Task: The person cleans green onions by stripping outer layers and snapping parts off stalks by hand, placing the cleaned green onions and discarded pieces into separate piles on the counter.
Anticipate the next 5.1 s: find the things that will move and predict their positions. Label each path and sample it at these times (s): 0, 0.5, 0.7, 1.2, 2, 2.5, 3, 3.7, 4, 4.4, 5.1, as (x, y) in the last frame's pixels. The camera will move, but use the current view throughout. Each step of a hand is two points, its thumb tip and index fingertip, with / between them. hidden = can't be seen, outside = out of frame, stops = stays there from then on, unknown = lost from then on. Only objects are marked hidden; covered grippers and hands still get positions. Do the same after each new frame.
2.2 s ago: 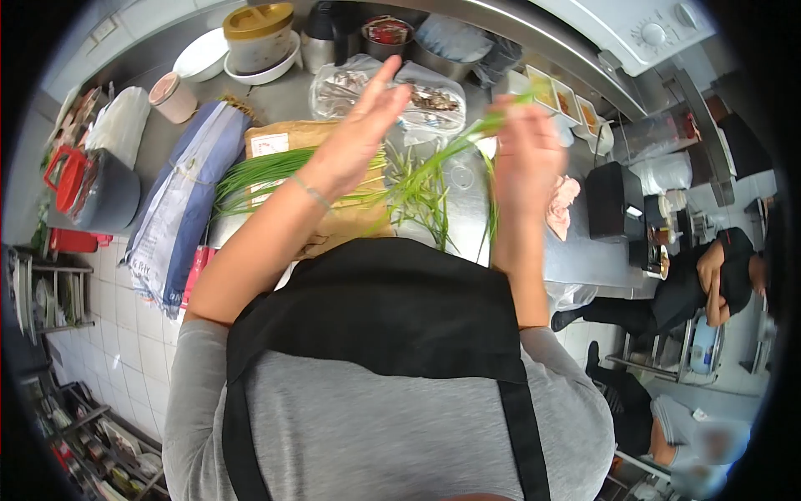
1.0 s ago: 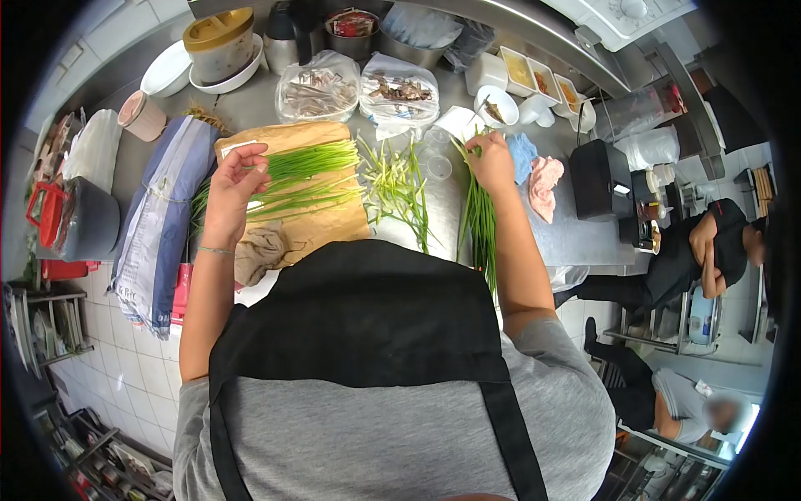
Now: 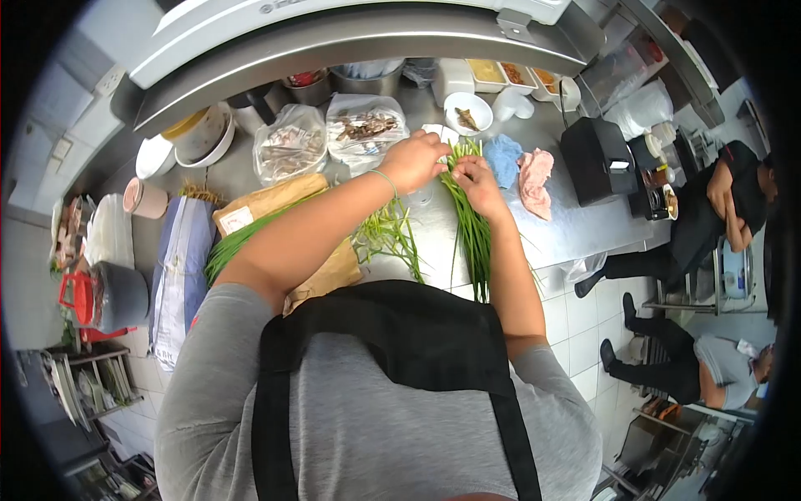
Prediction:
green onion stalk: hidden hidden hidden (312, 251) (309, 256) (305, 231) (313, 237) (320, 236) (319, 234) (320, 229) (326, 232)
left hand: (442, 169)/(446, 156) (386, 180)/(385, 173) (346, 212)/(358, 196) (300, 252)/(297, 246) (295, 242)/(293, 239) (306, 233)/(306, 233) (317, 241)/(319, 243) (322, 240)/(322, 242) (321, 239)/(322, 242) (323, 235)/(322, 238) (322, 231)/(326, 238)
right hand: (454, 175)/(456, 174) (465, 177)/(465, 171) (450, 191)/(444, 185) (400, 245)/(393, 242) (371, 250)/(366, 241) (322, 221)/(323, 219) (326, 230)/(328, 227) (332, 231)/(334, 232) (348, 225)/(349, 224) (338, 231)/(341, 225) (337, 226)/(334, 218)

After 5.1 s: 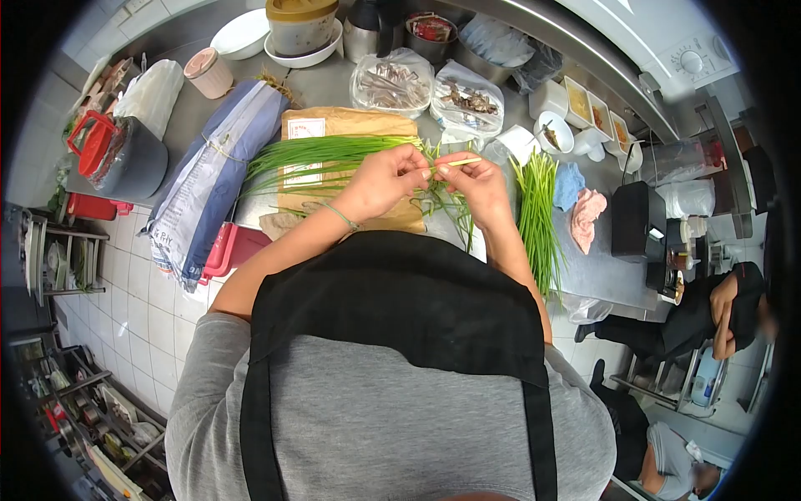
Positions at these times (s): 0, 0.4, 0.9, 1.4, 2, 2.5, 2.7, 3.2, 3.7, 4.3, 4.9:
green onion stalk: (428, 169) (439, 160) (448, 182) (456, 193) (455, 194) (456, 196) (454, 194) (440, 174) (420, 164) (429, 163) (425, 144)
thin green onion peel: hidden hidden hidden hidden hidden hidden hidden hidden hidden (456, 170) (471, 128)
left hand: (426, 165)/(424, 175) (429, 166)/(429, 166) (437, 180)/(434, 175) (447, 195)/(447, 191) (441, 195)/(442, 192) (444, 198)/(443, 193) (443, 197)/(442, 193) (431, 176)/(428, 171) (415, 163)/(412, 157) (428, 165)/(426, 165) (437, 138)/(441, 152)
right hand: (441, 169)/(438, 161) (442, 169)/(439, 159) (449, 189)/(453, 185) (454, 195)/(456, 193) (451, 199)/(455, 197) (453, 201)/(457, 199) (451, 199)/(456, 196) (456, 178)/(453, 171) (437, 181)/(437, 179) (485, 164)/(491, 159) (508, 132)/(513, 125)

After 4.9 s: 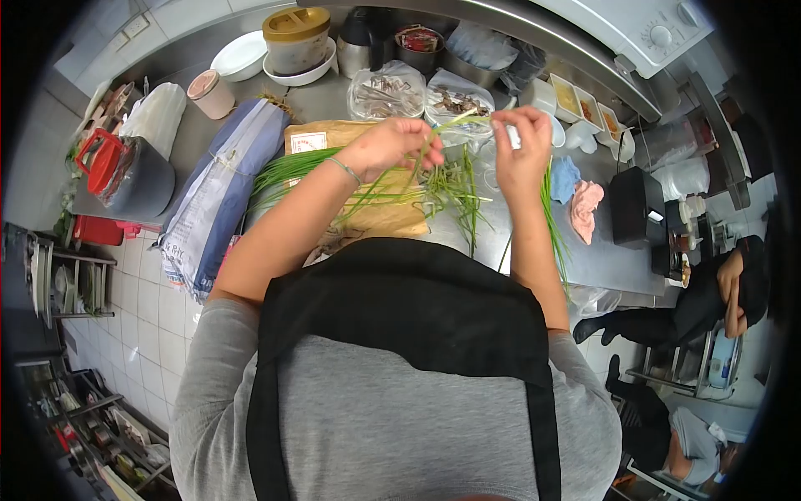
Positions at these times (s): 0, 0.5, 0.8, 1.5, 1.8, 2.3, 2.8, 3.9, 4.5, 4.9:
green onion stalk: (422, 144) (389, 121) (458, 147) (543, 216) hidden hidden hidden hidden hidden hidden
thin green onion peel: (463, 125) (478, 151) hidden hidden hidden hidden hidden hidden hidden hidden
green onion stalks: hidden hidden hidden hidden hidden hidden (368, 158) (429, 163) (429, 161) (436, 165)
left hand: (432, 138)/(437, 150) (397, 100)/(414, 118) (454, 153)/(454, 167) (382, 161)/(374, 132) (346, 144)/(340, 123) (366, 155)/(366, 145) (362, 158)/(363, 149) (430, 163)/(430, 167) (431, 167)/(428, 167) (435, 176)/(434, 175)
right hand: (497, 125)/(501, 119) (510, 154)/(507, 138) (484, 139)/(476, 133) (542, 175)/(556, 168) (507, 202)/(547, 178) (507, 168)/(513, 174) (440, 185)/(436, 164) (455, 152)/(450, 147) (462, 184)/(462, 183) (525, 174)/(527, 170)

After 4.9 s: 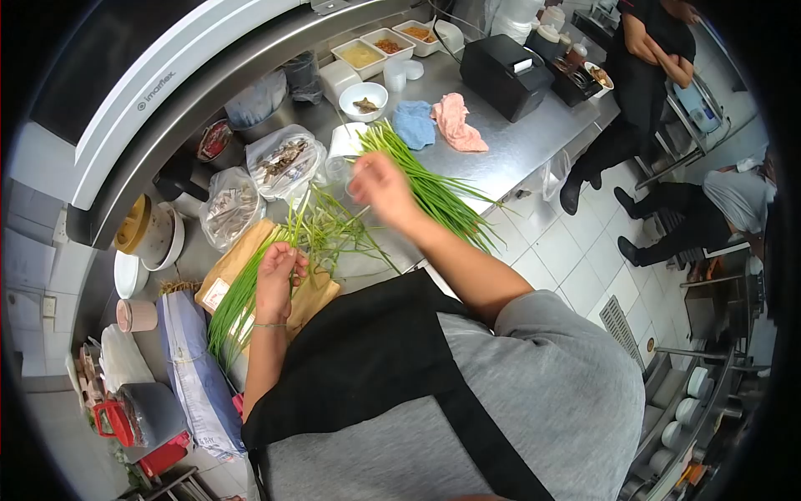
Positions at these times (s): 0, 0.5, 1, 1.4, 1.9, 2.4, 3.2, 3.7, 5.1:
green onion stalks: (292, 238) (292, 237) (300, 239) (305, 240) (299, 233) (308, 235) (408, 182) hidden hidden
left hand: (294, 250)/(294, 250) (295, 250)/(294, 246) (294, 256)/(296, 255) (298, 254)/(299, 256) (294, 244)/(292, 244) (299, 253)/(299, 252) (254, 286)/(241, 274) (246, 308)/(241, 301) (261, 257)/(267, 258)
right hand: (353, 176)/(354, 168) (473, 120)/(471, 113) (305, 207)/(300, 210) (299, 215)/(293, 219) (327, 232)/(315, 218) (307, 198)/(300, 204) (378, 141)/(383, 132) (332, 186)/(334, 182) (270, 232)/(267, 223)

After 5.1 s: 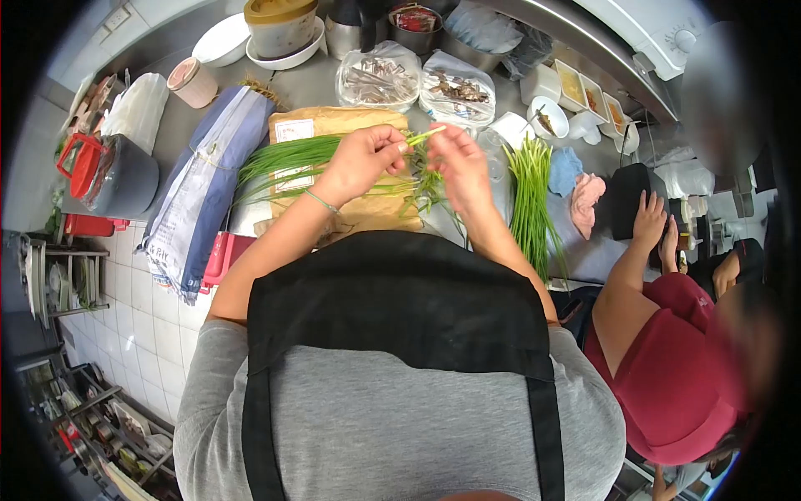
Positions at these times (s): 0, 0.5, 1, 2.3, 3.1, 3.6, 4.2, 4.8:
green onion stalk: (405, 144) (418, 156) (435, 164) hidden hidden hidden hidden hidden
green onion stalk: hidden hidden hidden hidden hidden hidden (378, 141) (397, 140)
left hand: (404, 147)/(405, 154) (413, 163)/(413, 168) (430, 168)/(431, 172) (361, 186)/(371, 165) (343, 145)/(351, 136) (362, 165)/(362, 133) (361, 161)/(359, 131) (393, 139)/(392, 140)
right hand: (435, 138)/(433, 128) (448, 143)/(437, 149) (455, 169)/(445, 155) (510, 172)/(513, 148) (410, 193)/(391, 180) (416, 171)/(410, 159) (418, 141)/(416, 135) (436, 125)/(429, 122)

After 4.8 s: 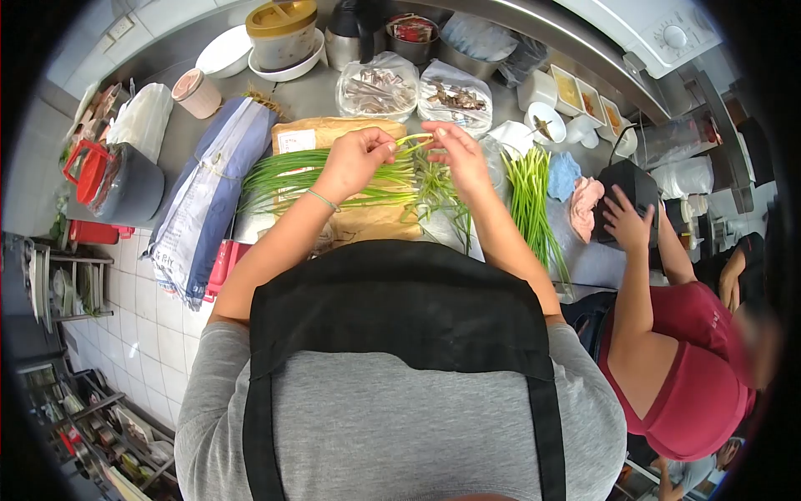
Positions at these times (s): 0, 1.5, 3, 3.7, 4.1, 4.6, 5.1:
green onion stalk: (396, 149) (420, 162) (468, 170) (637, 237) hidden hidden hidden
green onion stalk: hidden hidden hidden hidden hidden (364, 146) (383, 139)
left hand: (391, 148)/(391, 149) (413, 169)/(411, 170) (465, 179)/(458, 176) (301, 165)/(297, 161) (320, 167)/(329, 137) (327, 164)/(327, 147) (394, 146)/(398, 132)
right hand: (433, 134)/(426, 131) (436, 167)/(431, 153) (484, 173)/(477, 160) (665, 161)/(675, 152) (499, 162)/(503, 158) (401, 149)/(399, 146) (427, 140)/(426, 130)

